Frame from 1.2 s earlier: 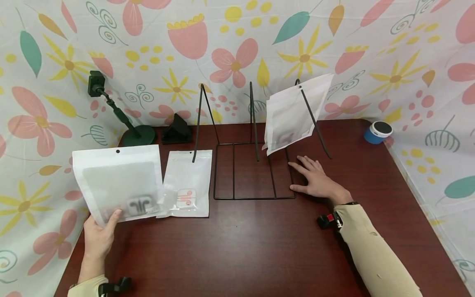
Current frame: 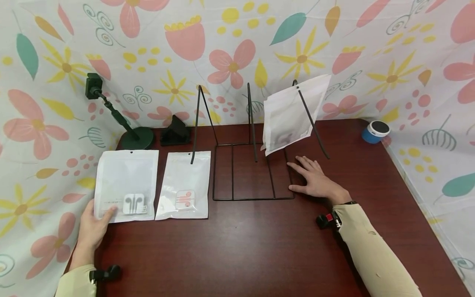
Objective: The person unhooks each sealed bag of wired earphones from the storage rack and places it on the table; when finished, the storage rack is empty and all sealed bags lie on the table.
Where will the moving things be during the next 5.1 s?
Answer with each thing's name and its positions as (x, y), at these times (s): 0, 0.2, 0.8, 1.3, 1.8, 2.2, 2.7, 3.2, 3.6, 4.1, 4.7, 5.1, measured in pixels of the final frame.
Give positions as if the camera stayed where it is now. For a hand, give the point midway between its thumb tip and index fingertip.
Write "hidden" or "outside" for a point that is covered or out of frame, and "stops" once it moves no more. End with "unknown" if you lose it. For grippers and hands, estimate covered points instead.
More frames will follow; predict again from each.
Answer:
left hand: (117, 203) (118, 202) (118, 202) (119, 203) (119, 202) (118, 201) (134, 191) (153, 183) (170, 179) (192, 177) (211, 177) (220, 176)

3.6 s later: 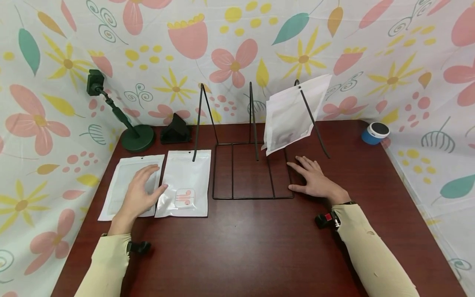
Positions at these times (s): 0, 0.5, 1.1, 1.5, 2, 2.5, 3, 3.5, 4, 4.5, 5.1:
left hand: (171, 177) (193, 175) (212, 176) (221, 175) (229, 175) (236, 177) (239, 179) (242, 180) stops

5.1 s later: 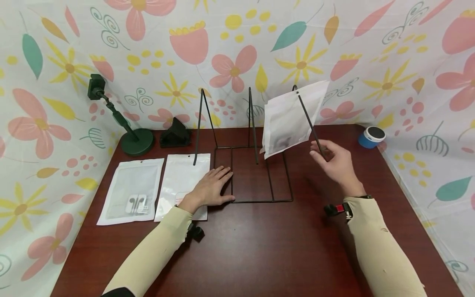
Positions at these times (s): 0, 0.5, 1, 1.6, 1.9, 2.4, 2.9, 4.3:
right hand: (319, 148) (329, 129) (329, 117) (322, 116) (319, 119) (318, 121) (317, 125) (320, 131)

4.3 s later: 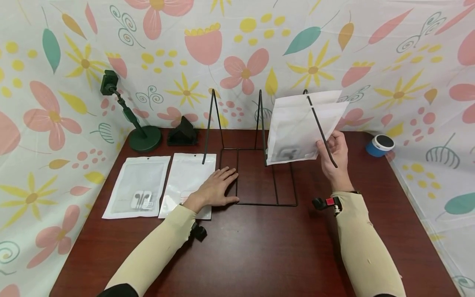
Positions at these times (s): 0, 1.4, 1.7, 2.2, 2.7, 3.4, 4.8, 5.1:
white sealed earphone bag: (303, 133) (307, 143) (309, 145) (310, 150) (311, 153) (314, 157) (316, 168) (318, 171)
right hand: (329, 136) (333, 147) (334, 149) (336, 153) (337, 156) (341, 160) (345, 170) (346, 172)

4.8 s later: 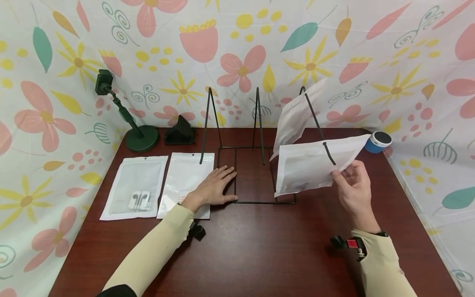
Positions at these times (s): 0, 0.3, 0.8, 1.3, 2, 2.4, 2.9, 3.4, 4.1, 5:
white sealed earphone bag: (315, 166) (316, 169) (317, 169) (319, 172) (321, 173) (325, 181) (327, 183) (329, 184) (334, 193) (337, 193)
right hand: (344, 167) (345, 169) (346, 169) (348, 173) (350, 178) (353, 182) (354, 182) (356, 185) (362, 193) (369, 192)

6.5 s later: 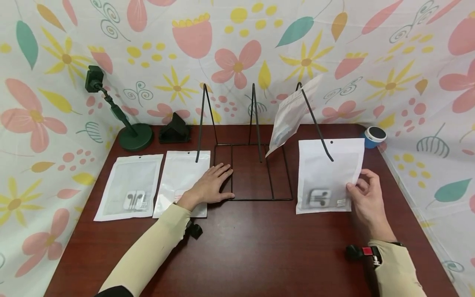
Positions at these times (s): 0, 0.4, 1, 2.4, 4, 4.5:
white sealed earphone bag: (329, 176) (324, 175) (323, 177) (319, 180) stops
right hand: (361, 177) (357, 176) (354, 174) (351, 178) (349, 157) (345, 139)

